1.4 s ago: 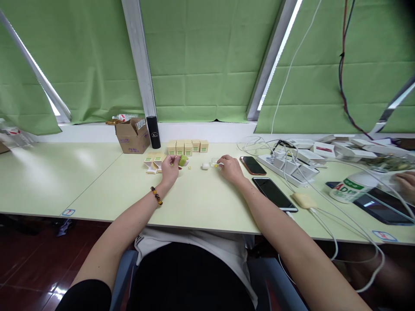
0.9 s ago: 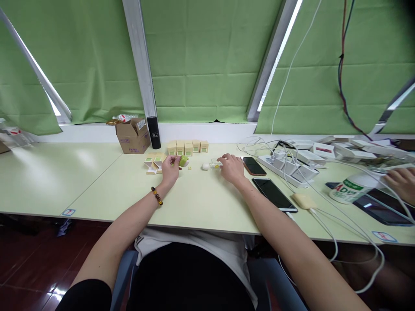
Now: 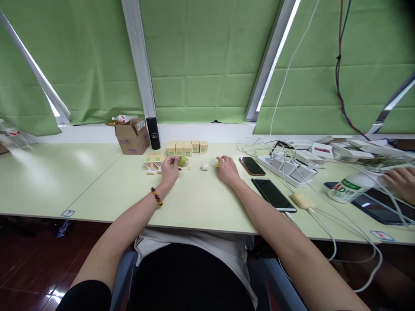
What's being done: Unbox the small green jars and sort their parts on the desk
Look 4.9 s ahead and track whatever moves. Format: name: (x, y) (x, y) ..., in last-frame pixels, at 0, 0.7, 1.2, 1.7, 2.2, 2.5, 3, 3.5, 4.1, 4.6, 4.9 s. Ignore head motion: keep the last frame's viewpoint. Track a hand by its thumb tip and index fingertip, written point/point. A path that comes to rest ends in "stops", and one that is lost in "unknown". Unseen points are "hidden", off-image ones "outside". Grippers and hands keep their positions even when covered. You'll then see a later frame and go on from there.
green jar shell: (183, 162) (183, 161) (184, 162) (188, 162) (196, 162) stops
left hand: (180, 155)/(179, 159) (179, 156)/(179, 159) (184, 156)/(182, 161) (188, 159)/(186, 162) (189, 167)/(188, 157) (192, 169)/(193, 162) (192, 168)/(194, 161) (196, 171)/(197, 161) (193, 170)/(197, 163) (192, 169)/(196, 165) (191, 168)/(194, 162)
right hand: (219, 167)/(217, 159) (217, 169)/(214, 160) (203, 166)/(203, 158) (187, 169)/(193, 162) (197, 169)/(198, 159) (197, 169)/(195, 160) (197, 169)/(194, 158) (199, 167)/(193, 161) (197, 166)/(193, 162) stops

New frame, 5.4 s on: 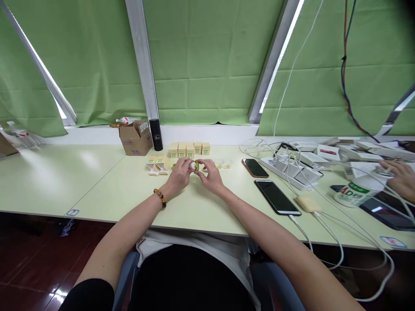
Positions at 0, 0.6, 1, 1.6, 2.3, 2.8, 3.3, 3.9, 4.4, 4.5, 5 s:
green jar shell: (196, 165) (206, 160) (206, 160) (220, 154) (219, 155) (220, 153) (219, 153) (218, 155) (216, 155) (216, 155) (211, 157)
white inner pot: (192, 165) (177, 156) (178, 155) hidden hidden hidden hidden (200, 163) stops
left hand: (191, 169)/(195, 162) (174, 151)/(178, 154) (176, 152)/(178, 153) (198, 162)/(200, 165) (202, 167)/(204, 162) (207, 164)/(207, 167) (204, 166)/(203, 164) (195, 166)/(196, 168) (196, 166)/(196, 168) (196, 166)/(196, 168) (190, 159)/(192, 153)
right hand: (196, 171)/(195, 162) (207, 163)/(209, 159) (207, 162)/(209, 159) (221, 155)/(225, 154) (219, 156)/(223, 154) (220, 155)/(224, 154) (220, 155)/(223, 154) (218, 156)/(221, 154) (217, 156)/(220, 155) (217, 156)/(220, 155) (212, 159)/(213, 154)

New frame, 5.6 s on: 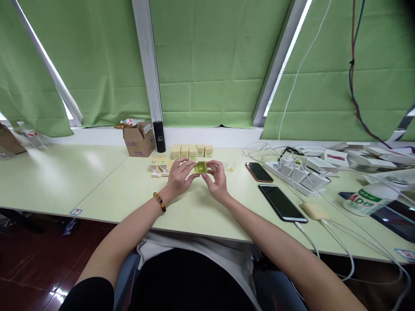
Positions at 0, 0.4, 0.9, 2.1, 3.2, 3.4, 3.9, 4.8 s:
left hand: (198, 174)/(198, 164) (193, 170)/(197, 175) (194, 173)/(195, 166) (193, 172)/(195, 175) (196, 175)/(196, 166) (196, 175)/(195, 166) (197, 176)/(200, 170) (197, 174)/(197, 167)
right hand: (202, 173)/(207, 164) (198, 176)/(202, 165) (197, 176)/(200, 166) (196, 178)/(197, 168) (199, 175)/(199, 165) (200, 174)/(197, 169) (204, 173)/(198, 174) (203, 172)/(199, 175)

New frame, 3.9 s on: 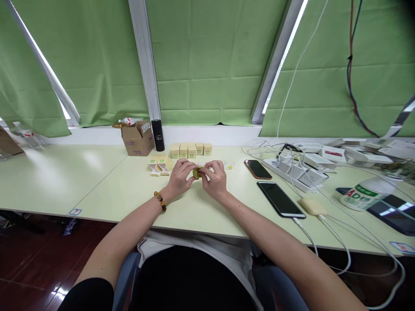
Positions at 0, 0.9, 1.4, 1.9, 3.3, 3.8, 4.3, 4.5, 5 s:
green jar shell: (197, 173) (197, 171) (197, 170) (186, 159) (178, 159) (178, 158) (180, 157) (185, 158) (186, 164)
tiny yellow jar insert: hidden hidden hidden (204, 167) (194, 167) stops
left hand: (196, 174)/(199, 168) (196, 172)/(197, 165) (196, 172)/(196, 164) (188, 162)/(184, 156) (175, 152)/(179, 161) (176, 153)/(178, 161) (182, 161)/(180, 156) (185, 163)/(184, 155) (186, 167)/(184, 164)
right hand: (203, 171)/(198, 172) (202, 170)/(199, 173) (201, 171)/(199, 174) (208, 166)/(205, 168) (197, 168)/(194, 169) (194, 167)/(191, 169) (200, 167)/(196, 169) (201, 176)/(197, 179) (199, 178)/(197, 181)

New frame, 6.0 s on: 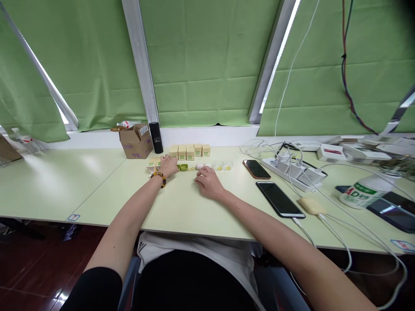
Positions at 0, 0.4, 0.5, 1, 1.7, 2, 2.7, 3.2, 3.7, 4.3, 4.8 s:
small pale yellow carton: (206, 150) (206, 150) (206, 150) (206, 150) (205, 150) (206, 150) (206, 155) (195, 180) (195, 179) (197, 179) (198, 172)
left hand: (179, 170)/(176, 167) (178, 168)/(179, 162) (179, 168)/(182, 163) (186, 180)/(186, 182) (186, 179)/(188, 178) (185, 177)/(187, 176) (185, 171)/(188, 166) (191, 185)/(194, 170) (192, 187)/(193, 169) (186, 182)/(189, 176) (196, 179)/(197, 165)
right hand: (198, 180)/(195, 184) (198, 180)/(195, 183) (198, 180)/(196, 182) (206, 167)/(201, 165) (201, 155)/(202, 150) (201, 155)/(202, 152) (204, 160)/(205, 151) (195, 192)/(198, 170) (198, 188)/(200, 169) (199, 186)/(199, 171) (194, 178)/(202, 167)

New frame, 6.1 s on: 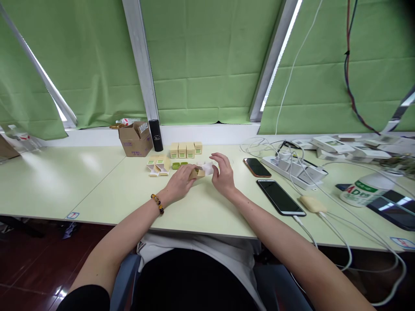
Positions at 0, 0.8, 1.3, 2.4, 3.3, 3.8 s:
small pale yellow carton: (198, 172) (193, 171) (193, 170) (190, 164) (198, 162) (198, 163)
green jar with clear lid: hidden (198, 171) (204, 168) (197, 184) stops
left hand: (195, 179)/(199, 167) (192, 176)/(199, 161) (189, 174)/(198, 160) (183, 163)/(190, 159) (194, 174)/(193, 158) (194, 175)/(193, 159)
right hand: (216, 165)/(209, 158) (201, 171)/(200, 173) (209, 163)/(210, 166) (201, 170)/(198, 169) (201, 167)/(200, 165) (199, 169)/(200, 166)

